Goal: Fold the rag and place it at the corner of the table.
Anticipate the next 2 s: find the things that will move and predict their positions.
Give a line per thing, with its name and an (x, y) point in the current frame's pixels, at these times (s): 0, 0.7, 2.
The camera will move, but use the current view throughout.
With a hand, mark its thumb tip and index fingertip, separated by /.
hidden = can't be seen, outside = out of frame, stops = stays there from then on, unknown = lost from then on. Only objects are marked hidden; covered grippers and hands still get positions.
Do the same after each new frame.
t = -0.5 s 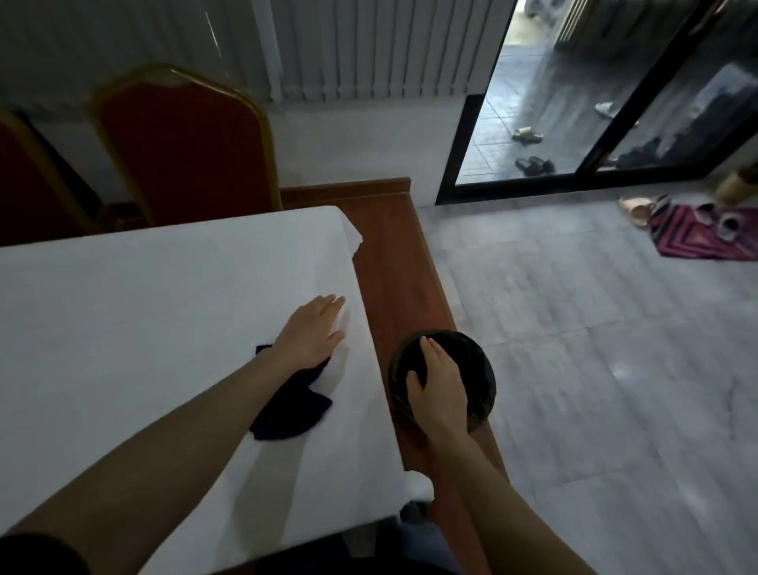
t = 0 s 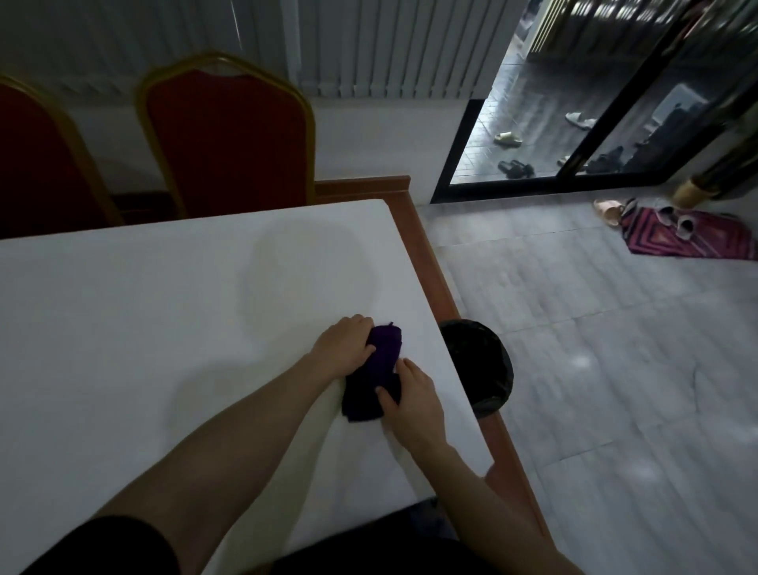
dark purple rag: (372, 372) (353, 395) outside
left hand: (371, 343)/(366, 336) (330, 381)/(323, 373) outside
right hand: (378, 388)/(388, 370) (370, 408)/(384, 394) outside

